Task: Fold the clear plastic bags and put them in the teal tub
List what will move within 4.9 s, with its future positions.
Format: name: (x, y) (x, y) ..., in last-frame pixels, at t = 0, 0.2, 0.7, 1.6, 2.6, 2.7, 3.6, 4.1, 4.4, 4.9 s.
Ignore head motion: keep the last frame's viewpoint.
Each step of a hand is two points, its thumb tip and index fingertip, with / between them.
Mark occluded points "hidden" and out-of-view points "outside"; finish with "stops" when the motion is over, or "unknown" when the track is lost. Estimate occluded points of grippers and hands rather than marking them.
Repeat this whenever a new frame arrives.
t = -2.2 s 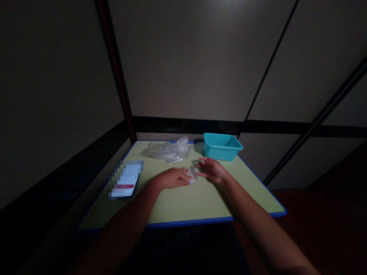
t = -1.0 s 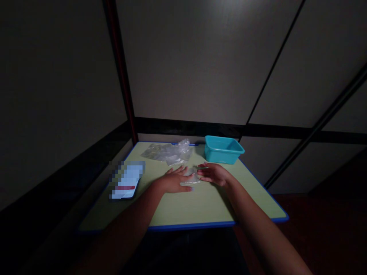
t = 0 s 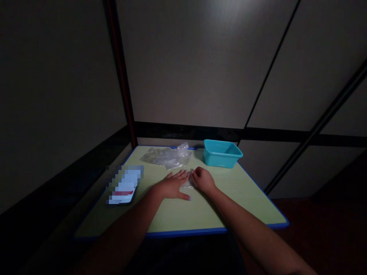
folded clear plastic bag: (188, 180) (189, 180) (187, 179) (192, 186) (190, 190) (190, 190) (195, 181) (211, 167) (219, 168) (216, 169)
left hand: (190, 201)/(191, 174) (191, 196)/(192, 174) (189, 172)/(188, 167) (188, 165)/(200, 177) (192, 188)/(197, 191) (192, 189)/(196, 191) (191, 189)/(194, 183) (193, 177)/(189, 176) (189, 168)/(184, 171) (199, 147)/(196, 150)
right hand: (192, 172)/(193, 175) (193, 172)/(193, 174) (197, 169)/(197, 170) (198, 168)/(199, 171) (197, 170)/(198, 175) (197, 170)/(198, 176) (201, 165)/(201, 169) (223, 153)/(223, 153) (231, 154)/(229, 155) (224, 156)/(223, 157)

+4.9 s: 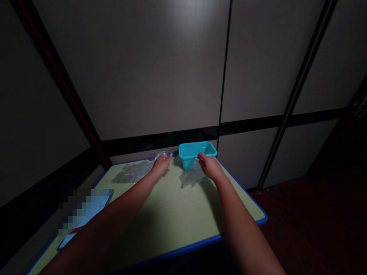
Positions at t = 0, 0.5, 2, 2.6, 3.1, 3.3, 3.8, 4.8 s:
folded clear plastic bag: (192, 175) (187, 180) (193, 172) (160, 164) (164, 169) (150, 171) (168, 166) (173, 175)
teal plastic tub: (197, 154) hidden (174, 182) (179, 186) stops
right hand: (197, 160)/(197, 160) (190, 164)/(190, 165) (191, 146)/(197, 149) (158, 146)/(167, 149) (160, 146)/(166, 149) (151, 152)/(154, 154) (172, 147)/(173, 149) (179, 166)/(175, 162)

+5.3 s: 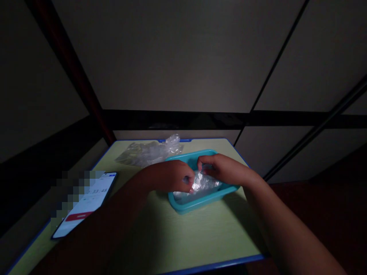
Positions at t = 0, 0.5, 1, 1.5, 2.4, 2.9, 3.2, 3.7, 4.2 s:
folded clear plastic bag: (200, 183) (199, 183) (199, 183) (197, 182) (195, 184) (192, 188) (193, 185) (193, 187) (200, 185)
left hand: (192, 191)/(192, 191) (190, 196)/(190, 189) (188, 196)/(188, 183) (188, 191)/(183, 186) (186, 183)/(180, 181) (190, 181)/(187, 177) (191, 180)/(187, 180) (193, 182)/(188, 187) (193, 186)/(194, 186)
right hand: (206, 171)/(198, 172) (207, 180)/(190, 170) (204, 174)/(193, 165) (211, 165)/(203, 162) (196, 169)/(206, 180) (192, 184)/(201, 194) (193, 173)/(199, 188) (197, 169)/(196, 193) (210, 148)/(204, 179)

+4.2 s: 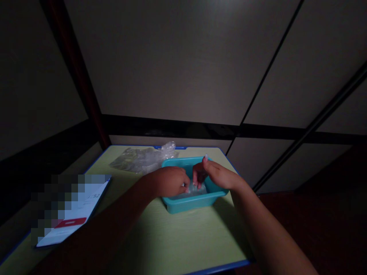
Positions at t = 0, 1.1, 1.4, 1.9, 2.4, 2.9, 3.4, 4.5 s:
folded clear plastic bag: (193, 190) (193, 189) (192, 189) (193, 189) (190, 192) (182, 192) (188, 189) (195, 188)
left hand: (186, 192)/(188, 192) (188, 191)/(181, 192) (184, 191)/(182, 190) (183, 192)/(182, 193) (183, 193)/(183, 192) (177, 186)/(181, 190) (179, 190)/(182, 182) (184, 193)/(193, 194)
right hand: (203, 156)/(197, 185) (187, 171)/(198, 187) (185, 175)/(199, 190) (186, 176)/(200, 191) (191, 172)/(190, 191) (189, 184)/(189, 205) (205, 151)/(199, 163) (210, 149)/(207, 157)

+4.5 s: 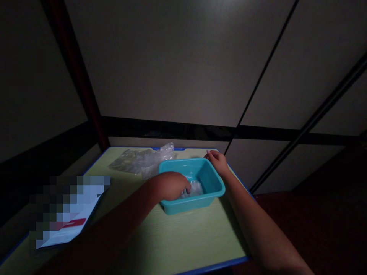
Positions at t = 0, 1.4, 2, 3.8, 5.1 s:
teal plastic tub: (191, 185) (192, 191) (204, 181) (209, 160) (209, 160)
left hand: (182, 194)/(190, 195) (198, 203)/(185, 198) (189, 166)/(185, 168) (158, 184)/(155, 170) (121, 157)/(139, 153)
right hand: (207, 150)/(205, 158) (206, 168)/(212, 178) (215, 164)/(220, 171) (234, 141)/(239, 139) (162, 177)/(168, 162)

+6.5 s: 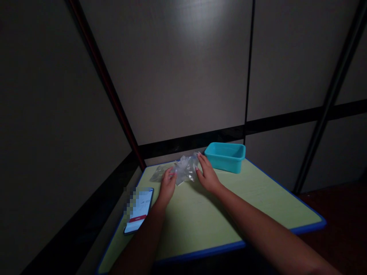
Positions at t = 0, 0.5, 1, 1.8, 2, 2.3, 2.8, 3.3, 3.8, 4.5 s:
large clear plastic bag: (186, 170) (185, 174) (178, 183) (188, 198) (190, 199) (195, 204) (199, 195) (193, 207) (190, 192) (198, 195)
left hand: (176, 171)/(173, 168) (181, 174)/(182, 177) (166, 169)/(175, 169) (152, 171)/(166, 169) (156, 171)/(169, 170) (163, 170)/(171, 172) (168, 170)/(172, 173) (188, 190)/(189, 183) (182, 180)/(180, 182) (173, 172)/(183, 187)
right hand: (197, 169)/(196, 155) (193, 174)/(191, 158) (190, 177)/(188, 176) (193, 181)/(186, 177) (194, 178)/(189, 177) (198, 188)/(202, 190) (202, 177)/(203, 179) (192, 185)/(193, 187) (196, 175)/(203, 177) (197, 168)/(196, 174)

